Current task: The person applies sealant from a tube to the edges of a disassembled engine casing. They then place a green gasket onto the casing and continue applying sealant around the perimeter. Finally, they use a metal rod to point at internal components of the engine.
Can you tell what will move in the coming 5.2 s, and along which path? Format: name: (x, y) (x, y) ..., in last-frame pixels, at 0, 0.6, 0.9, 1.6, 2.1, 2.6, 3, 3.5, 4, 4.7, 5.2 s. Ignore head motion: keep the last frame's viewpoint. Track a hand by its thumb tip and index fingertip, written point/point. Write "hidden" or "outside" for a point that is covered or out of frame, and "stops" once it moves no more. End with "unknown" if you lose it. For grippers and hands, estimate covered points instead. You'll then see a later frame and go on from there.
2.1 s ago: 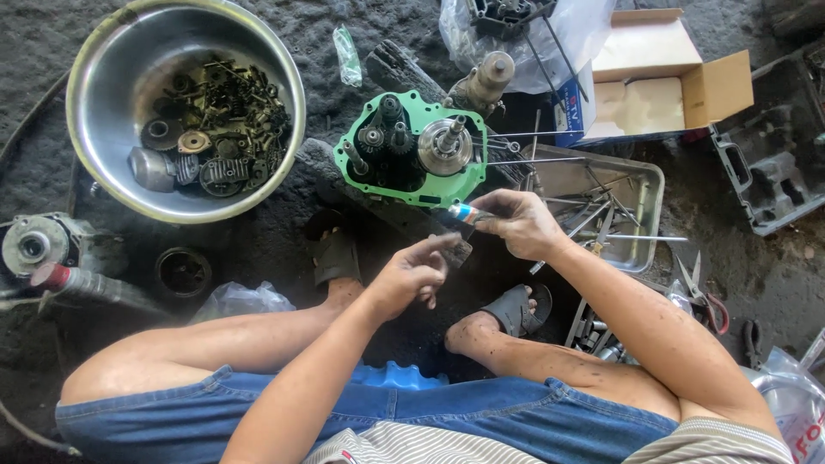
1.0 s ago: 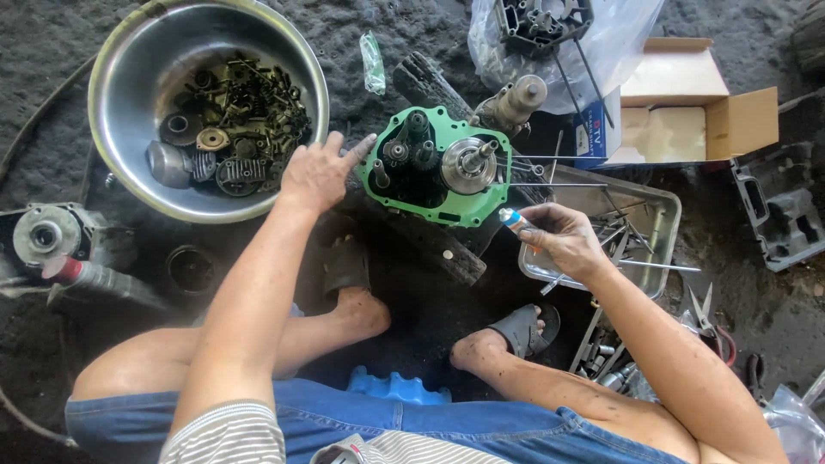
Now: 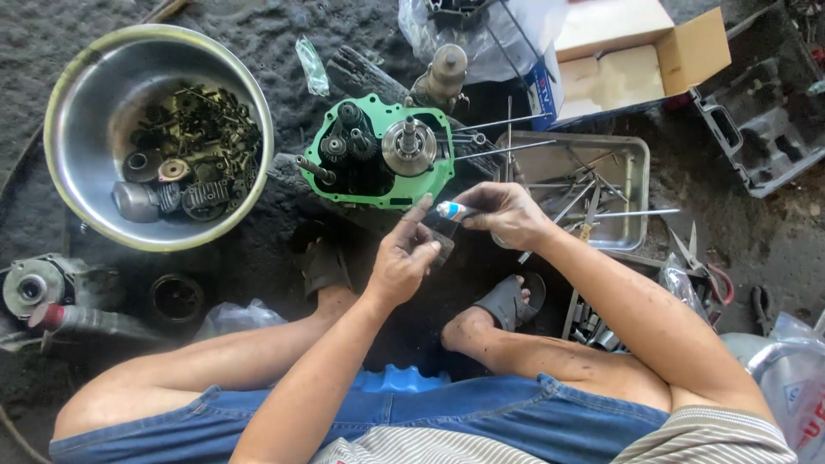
blue and orange sealant tube: (456, 211) (459, 212) (464, 214) (494, 208) (541, 153) (495, 134) (463, 117) (467, 126) stops
left hand: (435, 245)/(429, 199) (441, 253)/(436, 203) (443, 253)/(440, 202) (433, 243)/(465, 216) (343, 59)/(384, 32) (413, 116)/(443, 118) (411, 106)/(446, 111) (411, 121)/(424, 137) (412, 106)/(436, 118) (364, 96)/(399, 115) (344, 99)/(383, 113)
right hand: (456, 226)/(450, 200) (459, 225)/(454, 200) (464, 227)/(459, 202) (492, 215)/(490, 193) (509, 164)/(526, 148) (471, 148)/(486, 134) (438, 131)/(455, 119) (440, 147)/(450, 125) (442, 148)/(456, 125) stops

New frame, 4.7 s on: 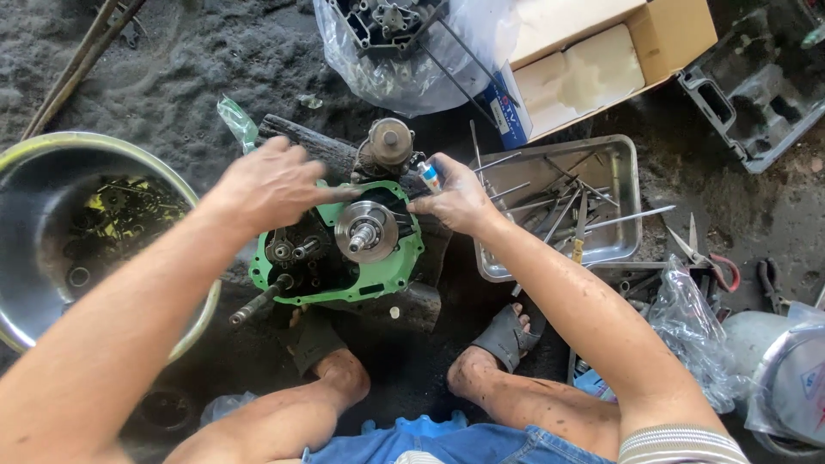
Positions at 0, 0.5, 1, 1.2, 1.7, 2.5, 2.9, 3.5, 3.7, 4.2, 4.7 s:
blue and orange sealant tube: (431, 178) (433, 177) (425, 191) (414, 186) (419, 174) (485, 152) (486, 150) (475, 152) (475, 155) (426, 166) (367, 196)
left hand: (302, 186)/(348, 190) (281, 190)/(330, 190) (364, 190)/(409, 163) (354, 202)/(406, 175) (314, 188)/(363, 175) (244, 178)/(302, 189) (299, 165)/(356, 187) (234, 190)/(298, 190) (221, 216)/(276, 210) (249, 228)/(294, 208) (315, 277)/(340, 193)
right hand: (407, 209)/(417, 178) (407, 208)/(418, 181) (411, 208)/(403, 182) (406, 210)/(399, 182) (411, 188)/(408, 157) (472, 153)/(481, 127) (471, 151)/(482, 125) (462, 155)/(473, 126) (463, 159)/(471, 129) (414, 178)/(421, 142) (358, 222)/(353, 187)

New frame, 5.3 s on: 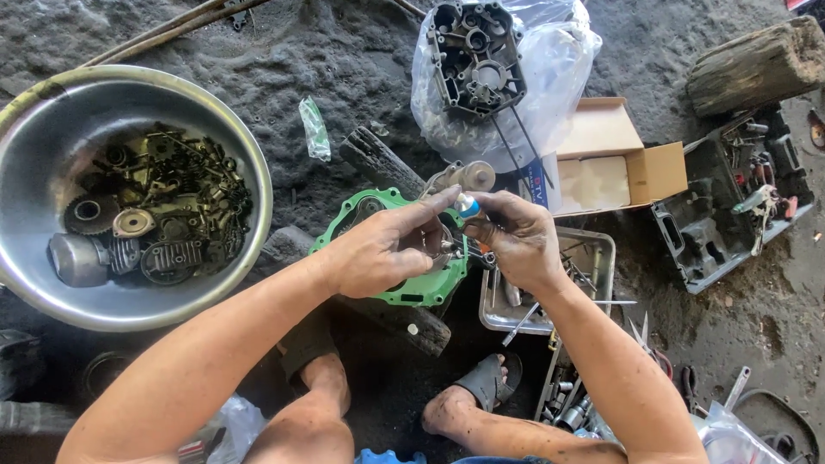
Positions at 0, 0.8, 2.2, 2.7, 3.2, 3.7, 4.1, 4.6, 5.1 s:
blue and orange sealant tube: (469, 210) (532, 202) (560, 225) (561, 226) (560, 224) (559, 224) (562, 225) (570, 233) (600, 322)
left hand: (423, 258)/(459, 194) (306, 202)/(350, 179) (332, 224)/(361, 205) (310, 248)/(340, 230) (297, 255)/(339, 231) (299, 252)/(342, 226) (299, 254)/(340, 228) (302, 279)/(337, 244) (306, 373)/(336, 344)
right hand: (454, 228)/(461, 200) (528, 201)/(532, 179) (563, 218)/(567, 203) (565, 221)/(569, 203) (562, 217)/(567, 200) (561, 217)/(567, 201) (564, 219)/(571, 202) (570, 228)/(577, 213) (588, 324)/(596, 297)

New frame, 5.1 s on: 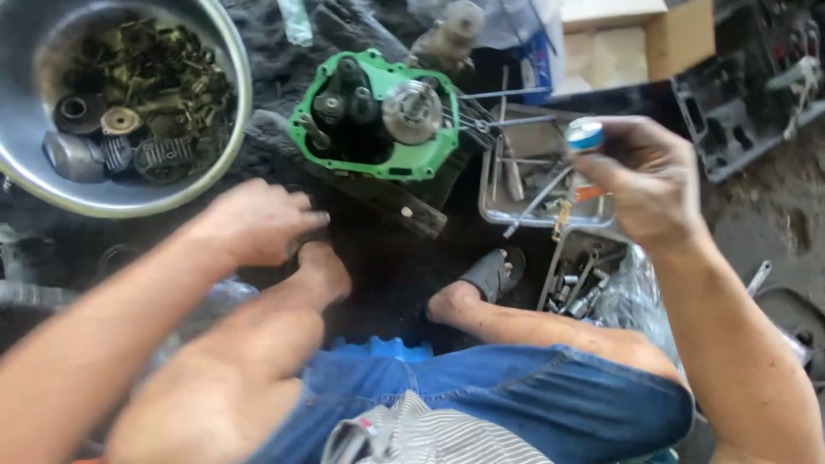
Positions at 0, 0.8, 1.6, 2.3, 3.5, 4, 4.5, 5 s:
blue and orange sealant tube: (586, 155) (626, 168) (621, 162) (526, 212) (481, 249) (498, 255) (498, 281) (498, 208)
small white tube cap: (406, 211) (406, 211) (406, 211) (455, 210) (456, 242) (476, 252) (481, 282) (487, 246)
left hand: (296, 244)/(325, 222) (462, 206)/(436, 152) (442, 225)/(440, 218) (459, 211)/(451, 202) (454, 241)/(449, 254) (483, 264)/(476, 235) (477, 287)/(461, 296) (483, 223)/(476, 241)
right hand: (573, 158)/(583, 128) (609, 156)/(629, 133) (610, 150)/(626, 127) (517, 227)/(515, 201) (478, 255)/(475, 236) (494, 261)/(492, 245) (492, 295)/(485, 283) (585, 117)/(594, 127)

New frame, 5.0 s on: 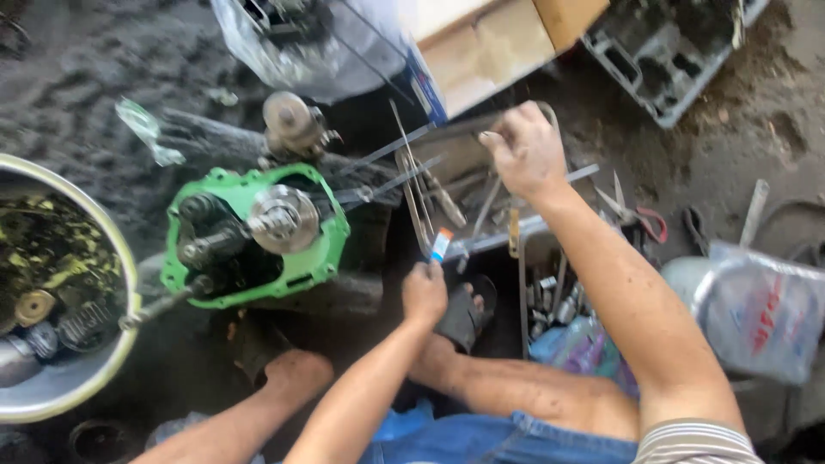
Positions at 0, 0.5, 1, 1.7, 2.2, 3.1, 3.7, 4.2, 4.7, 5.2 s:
small white tube cap: (432, 305) (437, 263) stops
grey crankcase half with bearings and two long studs: (281, 15) outside (694, 81) outside outside outside outside outside outside outside
metal T-handle wrench rod: (486, 210) (486, 210) (486, 210) (486, 210) (486, 210) (562, 198) outside outside outside outside
left hand: (433, 262)/(435, 279) (436, 309)/(439, 310) (415, 314)/(435, 321) (612, 407)/(606, 332) (602, 438)/(580, 331) (506, 249)/(508, 261) outside outside outside outside
right hand: (485, 135)/(499, 141) (374, 83)/(372, 26) (660, 299)/(594, 202) outside (696, 418)/(714, 390) outside/(751, 412) (625, 463)/(722, 385) (615, 455)/(711, 386) (616, 454)/(714, 391) (616, 457)/(718, 394)

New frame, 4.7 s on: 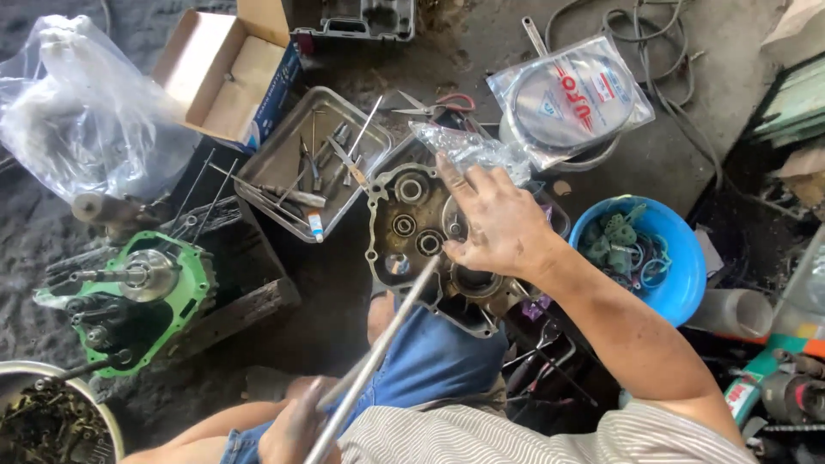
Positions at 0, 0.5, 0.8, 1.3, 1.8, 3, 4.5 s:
metal T-handle wrench rod: (374, 358) (365, 363) (362, 365) (361, 345) (379, 322) (376, 312) (374, 361)
left hand: (321, 402)/(340, 389) (304, 421)/(311, 391) (314, 423)/(309, 395) (322, 398)/(323, 373) (322, 392)/(331, 359) (338, 379)/(342, 335) (332, 428)/(331, 384)
right hand: (443, 247)/(439, 153) (443, 248)/(439, 153) (446, 249)/(444, 157) (446, 248)/(447, 159) (448, 248)/(446, 161) (445, 250)/(447, 165) (448, 254)/(445, 176)

